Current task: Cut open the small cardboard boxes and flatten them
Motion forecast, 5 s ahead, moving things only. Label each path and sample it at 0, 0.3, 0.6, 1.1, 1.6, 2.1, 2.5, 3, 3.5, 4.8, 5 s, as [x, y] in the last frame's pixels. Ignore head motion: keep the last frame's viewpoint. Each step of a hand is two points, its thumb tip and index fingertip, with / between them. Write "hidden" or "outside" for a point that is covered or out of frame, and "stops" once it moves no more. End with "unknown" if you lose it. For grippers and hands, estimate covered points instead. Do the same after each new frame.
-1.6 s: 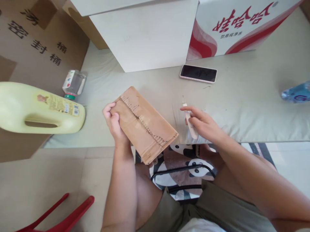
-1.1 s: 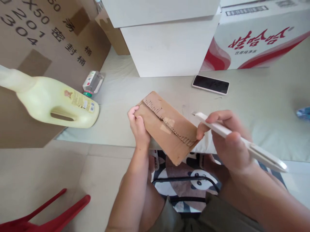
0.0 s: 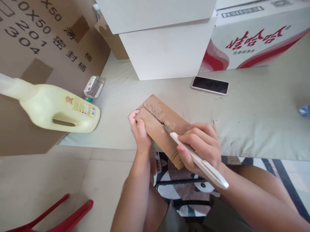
small brown cardboard box: [164, 129] [164, 129] [164, 130] [164, 130] [164, 127] [164, 126] [164, 126] [167, 126] [170, 126] stops
white utility knife: [198, 159] [198, 158] [203, 156] [213, 155] [202, 158] [203, 150] [204, 156] [241, 129] [198, 110] stops
left hand: [139, 119]/[139, 113] [140, 119]/[139, 113] [140, 119]/[139, 113] [140, 119]/[139, 113] [140, 118]/[139, 112] [141, 118]/[139, 112] [141, 118]/[139, 113] [137, 117]/[136, 112] [141, 117]/[139, 112] [169, 141]/[173, 132] [169, 140]/[172, 129]
right hand: [179, 144]/[181, 145] [181, 140]/[183, 145] [187, 139]/[186, 146] [191, 138]/[189, 146] [181, 143]/[177, 139] [186, 141]/[180, 137] [189, 141]/[183, 142] [238, 120]/[217, 116] [207, 120]/[199, 112] [199, 123]/[192, 119] [193, 129]/[186, 120]

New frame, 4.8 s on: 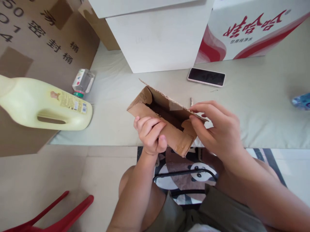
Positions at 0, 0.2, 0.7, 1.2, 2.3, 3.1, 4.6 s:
small brown cardboard box: [166, 118] [166, 118] [166, 117] [164, 117] [164, 116] [163, 116] [157, 105]
left hand: [163, 136]/[167, 126] [163, 134]/[166, 123] [169, 131]/[173, 111] [154, 127]/[169, 121] [148, 125]/[163, 120] [157, 119]/[162, 119] [131, 107]/[132, 109]
right hand: [194, 116]/[187, 112] [188, 122]/[181, 113] [186, 123]/[179, 112] [181, 126]/[176, 114] [179, 127]/[173, 116] [178, 131]/[178, 113] [193, 114]/[190, 107]

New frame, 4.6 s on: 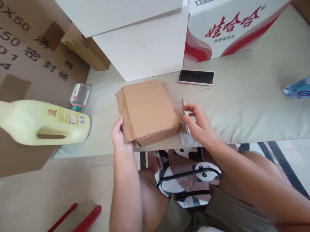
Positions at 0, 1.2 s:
left hand: [123, 117]/[125, 118] [113, 123]/[127, 122]
right hand: [184, 117]/[181, 110] [166, 137]/[167, 119]

